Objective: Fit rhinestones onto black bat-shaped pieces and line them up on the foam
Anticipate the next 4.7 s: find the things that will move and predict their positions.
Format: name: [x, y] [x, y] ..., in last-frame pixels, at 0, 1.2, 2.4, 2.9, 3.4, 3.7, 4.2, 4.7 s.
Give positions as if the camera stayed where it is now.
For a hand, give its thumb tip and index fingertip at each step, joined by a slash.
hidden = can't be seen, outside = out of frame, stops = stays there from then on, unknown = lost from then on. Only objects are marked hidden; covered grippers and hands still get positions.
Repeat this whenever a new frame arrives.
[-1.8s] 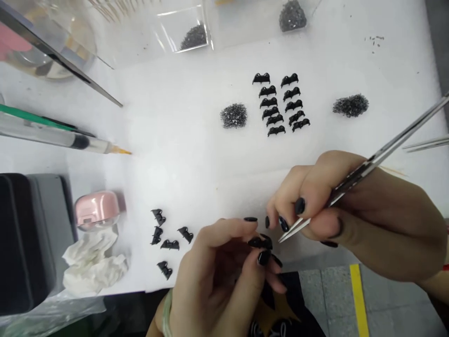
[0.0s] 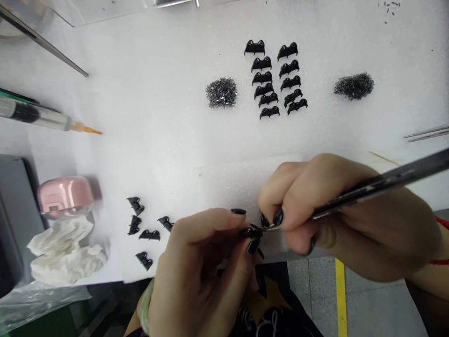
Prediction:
metal tweezers with yellow end: [365, 190] [362, 164] hidden outside outside hidden hidden hidden
black bat-shaped piece: [251, 232] [257, 238] hidden hidden hidden hidden [237, 240] [231, 241]
left hand: [253, 250]/[238, 222] [240, 256]/[253, 245] unknown
right hand: [276, 218]/[293, 241] [274, 220]/[289, 231] [386, 76]/[394, 76] [375, 92]/[368, 106] [379, 88]/[371, 109] unknown

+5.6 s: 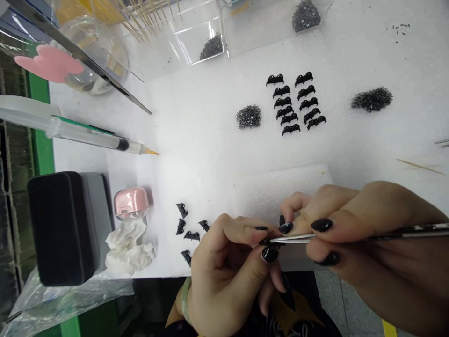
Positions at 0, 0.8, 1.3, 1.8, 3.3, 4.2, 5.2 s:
metal tweezers with yellow end: [372, 234] [383, 267] [372, 229] hidden [381, 238] [367, 234] hidden
black bat-shaped piece: [267, 242] [274, 252] [286, 255] [292, 257] [269, 253] [272, 254] [273, 253]
left hand: [266, 244]/[267, 242] [273, 257]/[271, 254] [282, 270]/[281, 265] [287, 273]/[288, 271] [282, 260]/[279, 254] [279, 262]/[281, 254] [270, 257]/[273, 256]
right hand: [308, 250]/[331, 258] [318, 263]/[332, 272] [306, 252]/[327, 253] [317, 224]/[327, 224] [303, 253]/[331, 259] [324, 259]/[335, 251] [299, 239]/[337, 250]

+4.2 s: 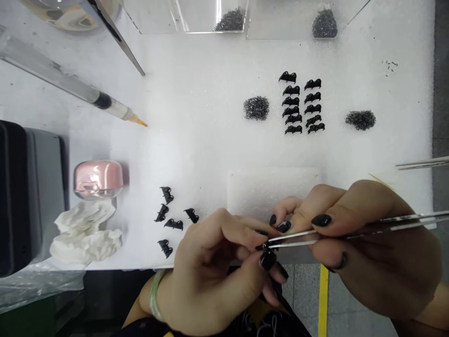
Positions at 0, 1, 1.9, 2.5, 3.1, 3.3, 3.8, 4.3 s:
metal tweezers with yellow end: [368, 229] [413, 204] [426, 187] [432, 188] [419, 191] [420, 190] hidden hidden
black bat-shaped piece: [266, 246] [255, 242] [247, 235] [244, 231] [244, 230] [245, 228] [258, 250] hidden
left hand: [268, 254]/[280, 245] [259, 250]/[268, 248] [261, 247]/[266, 250] [260, 240]/[264, 244] [258, 240]/[262, 247] [256, 239]/[262, 245] [261, 271]/[279, 276] unknown
right hand: [323, 251]/[336, 244] [297, 232]/[336, 243] [299, 232]/[318, 224] [302, 229]/[315, 222] [296, 259]/[326, 228] [298, 253]/[323, 229] unknown

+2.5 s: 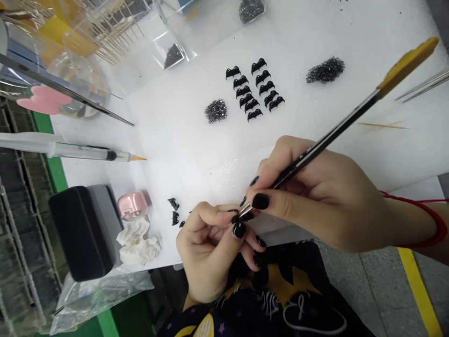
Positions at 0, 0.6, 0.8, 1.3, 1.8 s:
metal tweezers with yellow end: [340, 128] [328, 136] [329, 135] hidden hidden
black bat-shaped piece: [241, 217] [242, 217] [243, 215] [253, 230] hidden
left hand: [240, 220]/[235, 221] [240, 220]/[234, 224] [240, 220]/[235, 222] [241, 243]/[237, 240] [240, 278]/[227, 277]
right hand: [249, 201]/[261, 192] [247, 224]/[266, 194] [246, 219]/[268, 196] unknown

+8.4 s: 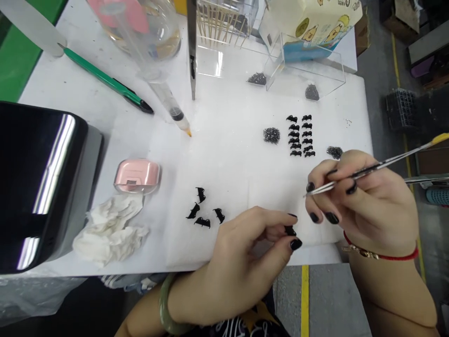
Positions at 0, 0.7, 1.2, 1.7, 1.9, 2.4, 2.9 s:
metal tweezers with yellow end: [377, 166] [370, 191] [362, 195] [359, 202] [360, 202] [359, 196] [360, 187]
black bat-shaped piece: [289, 231] [281, 218] [281, 220] [279, 221] [279, 221] [278, 222] [282, 225]
left hand: [289, 238]/[300, 224] [271, 231]/[294, 205] [271, 230]/[291, 207] [272, 231]/[288, 208] [273, 234]/[288, 209] [269, 238]/[288, 211] [269, 233]/[293, 215]
right hand: [334, 179]/[338, 179] [314, 211]/[334, 217] [314, 210]/[323, 214] [307, 220]/[328, 222] [309, 220]/[330, 222] [306, 216]/[326, 218] [309, 206]/[320, 213]

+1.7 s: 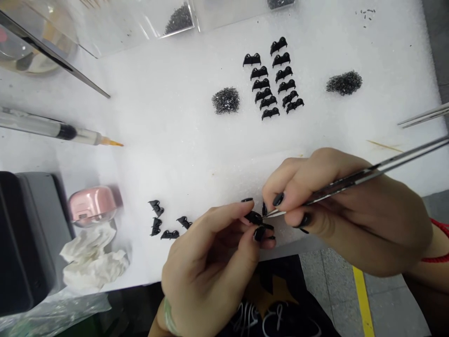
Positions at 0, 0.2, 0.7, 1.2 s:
metal tweezers with yellow end: [365, 175] [367, 174] [363, 164] [362, 146]
left hand: [254, 228]/[254, 204] [256, 231]/[253, 206] [254, 235]/[253, 209] [250, 231]/[258, 214]
right hand: [284, 215]/[303, 223] [286, 215]/[303, 224] [280, 210]/[298, 218] [278, 199]/[292, 208]

